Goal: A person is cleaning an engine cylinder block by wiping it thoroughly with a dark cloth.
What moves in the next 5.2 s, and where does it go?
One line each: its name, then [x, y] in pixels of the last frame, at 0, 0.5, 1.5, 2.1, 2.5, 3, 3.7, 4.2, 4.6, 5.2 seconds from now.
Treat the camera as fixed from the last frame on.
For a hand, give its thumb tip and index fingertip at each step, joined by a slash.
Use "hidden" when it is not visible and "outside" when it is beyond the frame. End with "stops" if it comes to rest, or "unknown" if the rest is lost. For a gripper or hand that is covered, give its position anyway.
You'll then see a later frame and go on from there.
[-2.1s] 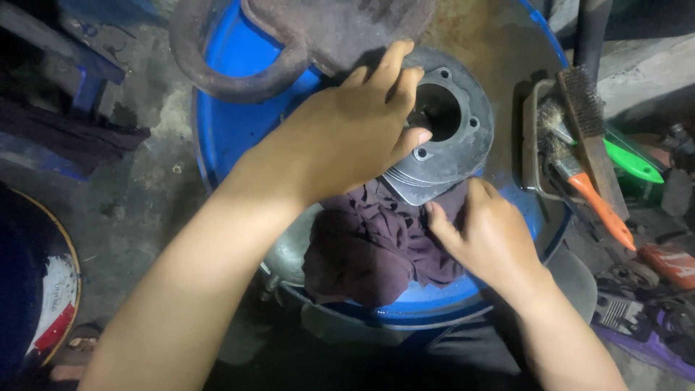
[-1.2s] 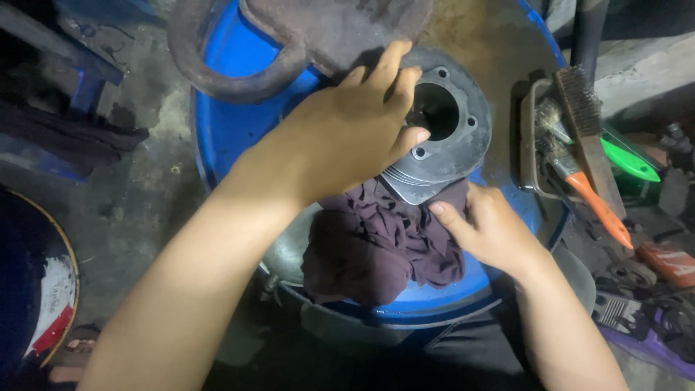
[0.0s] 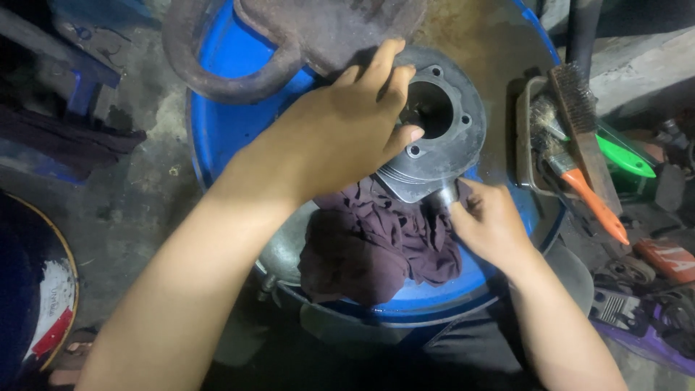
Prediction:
right hand: [445, 194]/[461, 215] [446, 202]/[454, 216] [464, 231]/[492, 244] [487, 190]/[486, 215] [427, 210]/[450, 194] [449, 211]/[470, 202] [425, 205]/[460, 208] [431, 203]/[431, 199] [436, 200]/[412, 184] [424, 202]/[465, 199]

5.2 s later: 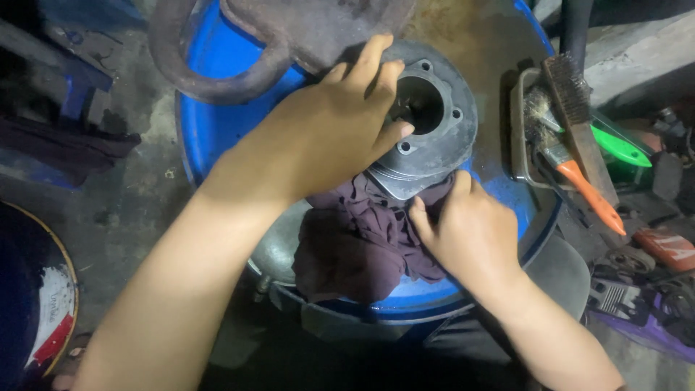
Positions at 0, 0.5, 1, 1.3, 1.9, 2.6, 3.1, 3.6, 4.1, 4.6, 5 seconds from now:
right hand: [417, 198]/[459, 193] [420, 207]/[431, 163] [427, 195]/[444, 229] [415, 202]/[448, 199] [418, 206]/[450, 193] [443, 179]/[429, 224] [415, 208]/[452, 181] [438, 195]/[454, 202] [445, 201]/[457, 213] [433, 192]/[463, 217] [436, 193]/[453, 214]

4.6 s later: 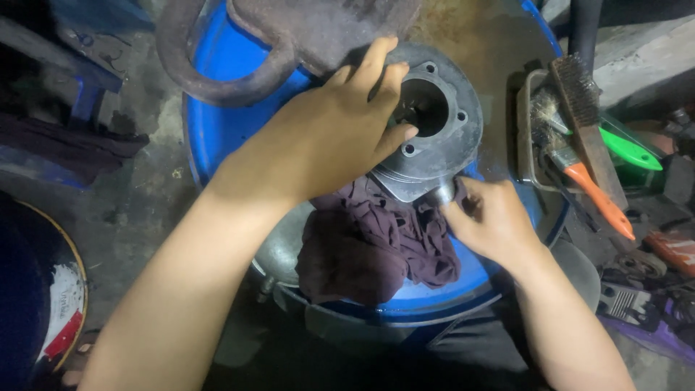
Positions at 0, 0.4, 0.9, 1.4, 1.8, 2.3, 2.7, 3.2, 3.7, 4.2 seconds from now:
right hand: [438, 195]/[468, 220] [441, 196]/[458, 217] [445, 196]/[471, 216] [458, 201]/[468, 199] [448, 219]/[461, 175] [462, 203]/[481, 233] [478, 180]/[497, 214] [500, 186]/[493, 198] [466, 205]/[466, 198] [465, 210]/[467, 189]

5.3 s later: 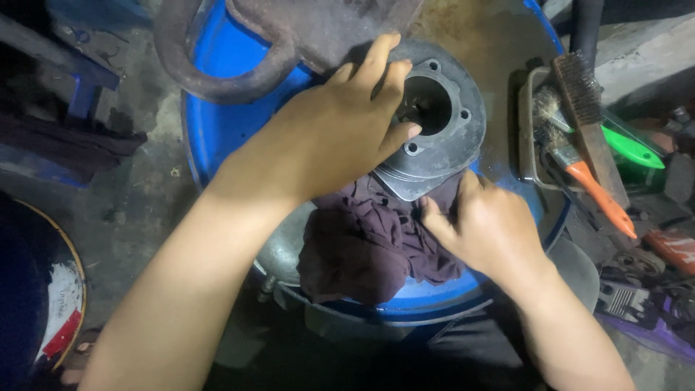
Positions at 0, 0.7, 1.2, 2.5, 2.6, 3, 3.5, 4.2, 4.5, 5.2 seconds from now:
right hand: [425, 202]/[467, 204] [439, 192]/[459, 223] [434, 200]/[418, 193] [424, 203]/[464, 195] [425, 205]/[463, 193] [434, 200]/[454, 194] [457, 179]/[441, 241] [425, 208]/[454, 175] [442, 198]/[474, 223] [438, 211]/[480, 204]

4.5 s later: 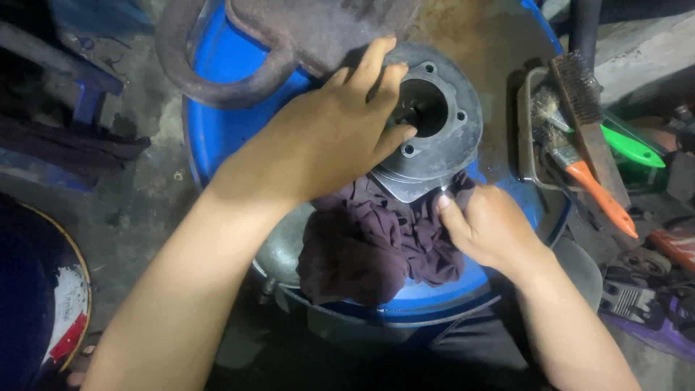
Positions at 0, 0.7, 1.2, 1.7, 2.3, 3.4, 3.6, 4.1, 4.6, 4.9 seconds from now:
right hand: [440, 199]/[472, 224] [435, 213]/[477, 205] [422, 205]/[461, 206] [432, 200]/[416, 167] [421, 202]/[463, 206] [436, 197]/[455, 214] [424, 205]/[459, 206] [422, 209]/[464, 209] [452, 202]/[465, 206] [441, 191]/[469, 210]

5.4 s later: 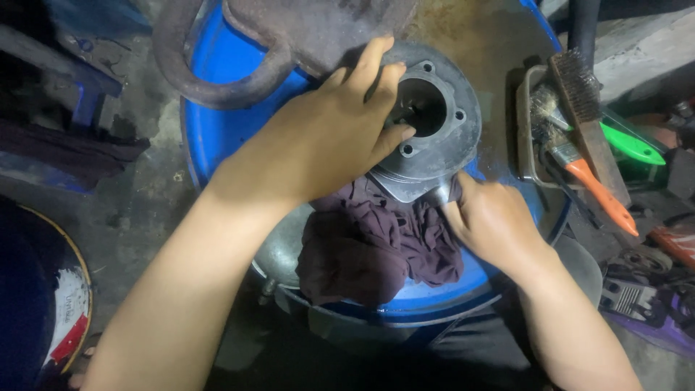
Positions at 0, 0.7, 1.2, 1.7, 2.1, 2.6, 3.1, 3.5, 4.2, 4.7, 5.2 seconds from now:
right hand: [438, 197]/[461, 201] [449, 203]/[478, 220] [443, 197]/[455, 205] [435, 186]/[452, 211] [436, 192]/[457, 212] [448, 206]/[465, 222] [451, 210]/[446, 200] [437, 187]/[464, 213] [451, 209]/[466, 226] [468, 233]/[453, 194] [431, 203]/[454, 217]

